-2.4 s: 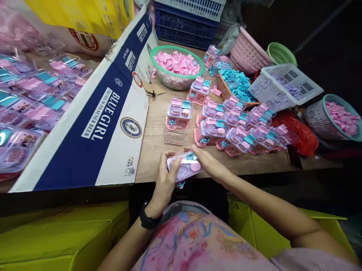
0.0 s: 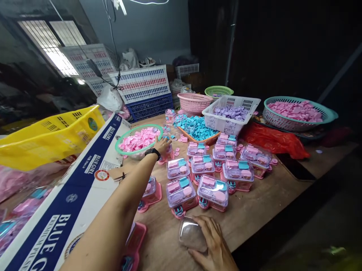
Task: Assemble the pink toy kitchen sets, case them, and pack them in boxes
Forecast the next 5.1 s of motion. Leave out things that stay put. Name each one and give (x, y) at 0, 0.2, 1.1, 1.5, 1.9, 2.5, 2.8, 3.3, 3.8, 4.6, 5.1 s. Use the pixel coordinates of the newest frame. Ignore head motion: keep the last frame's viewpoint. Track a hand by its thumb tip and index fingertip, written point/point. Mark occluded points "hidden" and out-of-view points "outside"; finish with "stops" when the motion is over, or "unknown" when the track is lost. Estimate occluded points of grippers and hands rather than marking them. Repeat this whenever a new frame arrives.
pink toy kitchen set: (165, 152) (166, 153) (166, 268) outside outside outside outside outside outside outside outside
clear plastic lid: (193, 234) (192, 233) (210, 236) (176, 268) outside outside outside outside outside outside outside
left hand: (165, 155)/(172, 143) (166, 157)/(171, 144) outside/(170, 234) outside outside outside outside/(133, 268) outside/(141, 255) outside/(146, 244) outside/(151, 256) (155, 268)/(160, 252)
right hand: (197, 247)/(192, 219) (196, 247)/(192, 218) (211, 262)/(211, 216) outside/(169, 231) outside outside/(141, 239) outside/(148, 243) outside/(144, 244) outside/(142, 246) (159, 222)/(164, 240) (173, 223)/(168, 243)

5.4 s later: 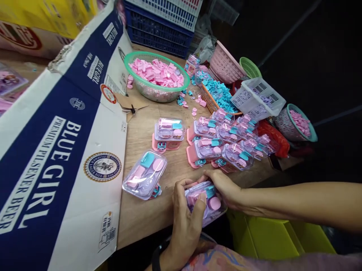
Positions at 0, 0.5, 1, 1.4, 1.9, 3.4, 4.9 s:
pink toy kitchen set: (205, 203) (205, 204) (207, 205) (206, 207) (194, 195) (182, 191) (166, 188)
clear plastic lid: (205, 203) (205, 204) (207, 205) (207, 207) (194, 195) (181, 190) (165, 187)
pink toy kitchen set: (236, 157) (236, 157) (236, 157) (236, 157) (236, 157) (225, 187) (210, 181)
left hand: (199, 194)/(192, 186) (204, 197)/(188, 187) (203, 197)/(189, 186) (202, 198)/(190, 192) (190, 189)/(179, 184) (204, 204)/(171, 190) (184, 210)/(159, 202)
right hand: (203, 175)/(201, 184) (201, 174)/(200, 184) (197, 172)/(199, 185) (197, 173)/(200, 187) (206, 160)/(193, 171) (220, 200)/(240, 182) (232, 147)/(237, 133)

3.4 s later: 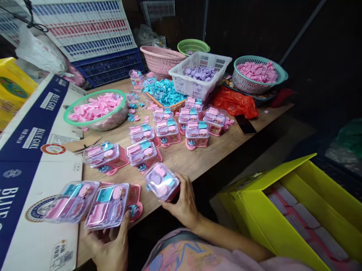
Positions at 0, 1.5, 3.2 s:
pink toy kitchen set: (162, 183) (146, 185) (146, 185)
left hand: (133, 209)/(102, 208) (130, 218)/(112, 219) (90, 223)/(53, 211)
right hand: (161, 197)/(175, 173) (166, 141)/(163, 127) (185, 142)/(182, 130)

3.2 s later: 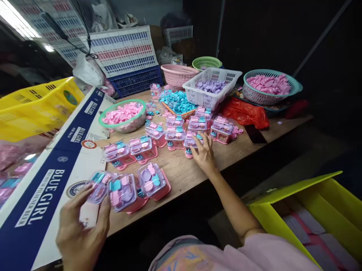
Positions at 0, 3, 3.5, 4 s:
left hand: (113, 199)/(90, 186) outside outside outside

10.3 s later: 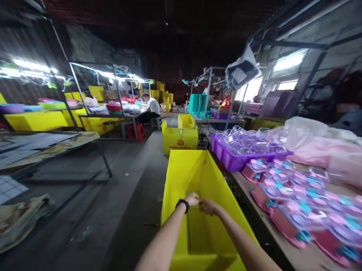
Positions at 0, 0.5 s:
left hand: (203, 198)/(201, 196) outside
right hand: (202, 210)/(199, 207) outside

